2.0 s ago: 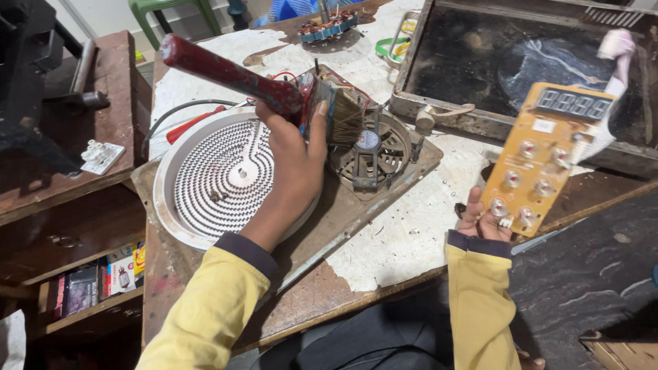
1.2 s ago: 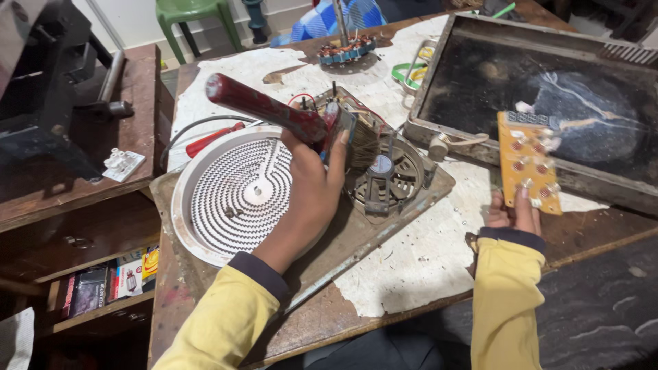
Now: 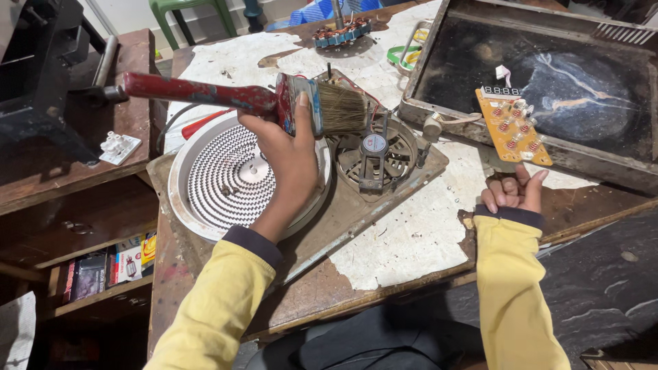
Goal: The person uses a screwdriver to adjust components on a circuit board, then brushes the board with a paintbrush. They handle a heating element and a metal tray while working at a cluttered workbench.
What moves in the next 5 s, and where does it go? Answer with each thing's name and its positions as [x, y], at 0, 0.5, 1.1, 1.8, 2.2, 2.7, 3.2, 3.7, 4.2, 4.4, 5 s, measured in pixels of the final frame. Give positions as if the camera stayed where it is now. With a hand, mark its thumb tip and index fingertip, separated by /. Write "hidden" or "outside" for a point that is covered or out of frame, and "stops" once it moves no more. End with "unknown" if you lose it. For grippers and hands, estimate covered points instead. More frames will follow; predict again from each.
red-handled paintbrush: [267, 101] [228, 100] [380, 135] [430, 185] [441, 129] [432, 80] [426, 98] [424, 95] stops
left hand: [302, 98]/[253, 93] [251, 86]/[212, 91] [395, 130]/[385, 101] [437, 195]/[420, 149] [458, 117]/[418, 83] [442, 63]/[418, 60] [421, 84]/[409, 76] [414, 105]/[407, 80] [391, 117]/[390, 89] [399, 148]/[398, 117] [426, 158]/[411, 101]
right hand: [550, 177]/[519, 171] [530, 190]/[515, 186] [523, 186]/[511, 183] [513, 186]/[502, 179] [511, 186]/[502, 180] [510, 191]/[500, 184] [511, 190]/[502, 180] [506, 187]/[499, 177] [472, 188]/[484, 176] [427, 197]/[442, 166] [402, 170]/[418, 140]

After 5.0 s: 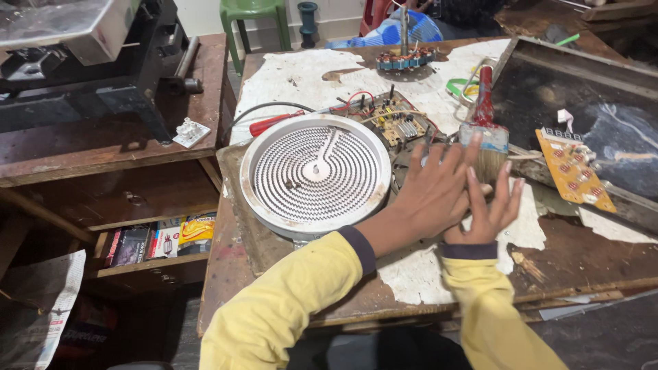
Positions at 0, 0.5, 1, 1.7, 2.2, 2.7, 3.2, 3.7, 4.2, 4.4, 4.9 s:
red-handled screwdriver: [278, 121] [278, 121] [278, 121] [286, 120] [274, 83] [317, 59] [323, 76] [326, 79] [326, 79] [327, 78] [330, 73]
left hand: [477, 189]/[472, 134] [340, 129]/[349, 99] [266, 135]/[257, 123] [280, 129]/[267, 127] [252, 99]/[248, 84] [287, 73]/[286, 55] [292, 92]/[294, 71] [297, 95]/[299, 75] [298, 91]/[298, 76] [301, 86]/[299, 72] [305, 80]/[302, 68]
right hand: [448, 198]/[470, 172] [402, 195]/[394, 169] [395, 198]/[393, 174] [397, 202]/[392, 179] [401, 197]/[393, 177] stops

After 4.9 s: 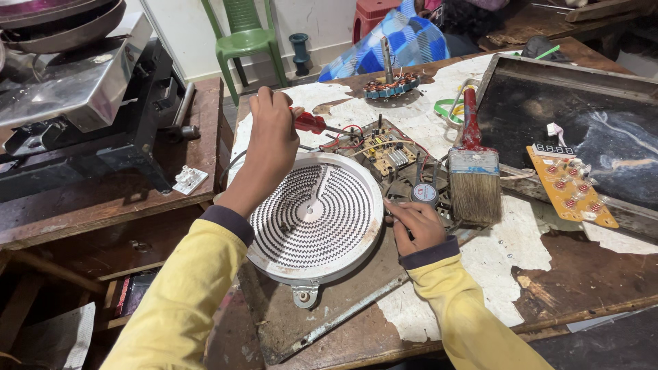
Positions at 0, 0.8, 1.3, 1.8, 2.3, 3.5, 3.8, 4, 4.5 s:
red-handled screwdriver: [311, 122] [314, 112] [334, 98] [352, 93] [353, 94] [351, 91] [351, 91] [344, 88] [351, 93]
left hand: [294, 119]/[290, 109] [307, 96]/[290, 75] [327, 87]/[324, 38] [357, 54]/[349, 28] [363, 31]/[368, 12] unknown

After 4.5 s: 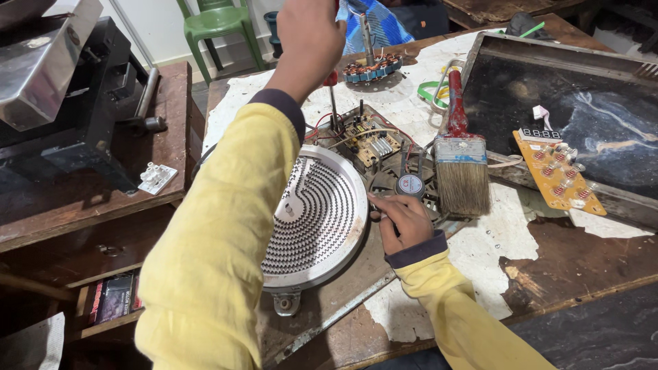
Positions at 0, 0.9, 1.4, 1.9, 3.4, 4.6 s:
red-handled screwdriver: [330, 76] [330, 75] [331, 79] [332, 79] [325, 61] [328, 61]
left hand: [347, 18]/outside [340, 20]/outside [342, 43]/outside [342, 41]/outside outside [336, 4]/outside

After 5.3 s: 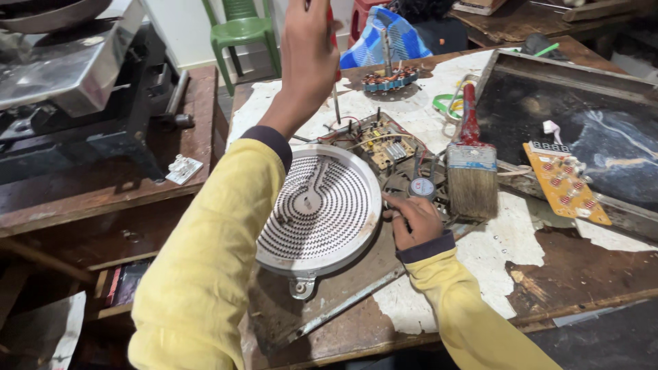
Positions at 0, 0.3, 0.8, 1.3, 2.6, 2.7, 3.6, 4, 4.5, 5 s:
red-handled screwdriver: [334, 67] [268, 55] [241, 160] stops
left hand: [328, 32]/outside [258, 48]/[254, 10] [216, 158]/[205, 157] [232, 177]/[223, 162] [220, 218]/[219, 206] [233, 235]/[228, 222] [300, 292]/[310, 253] [289, 285]/[297, 244] [325, 279]/[276, 240] [325, 278]/[280, 235]
right hand: [399, 215]/[387, 196] [397, 211]/[387, 193] [383, 222]/[382, 186] [378, 222]/[382, 181] [368, 235]/[401, 162] [365, 251]/[407, 163] [352, 249]/[365, 184] [352, 246]/[387, 165] [360, 214]/[369, 181] [373, 211]/[371, 179]

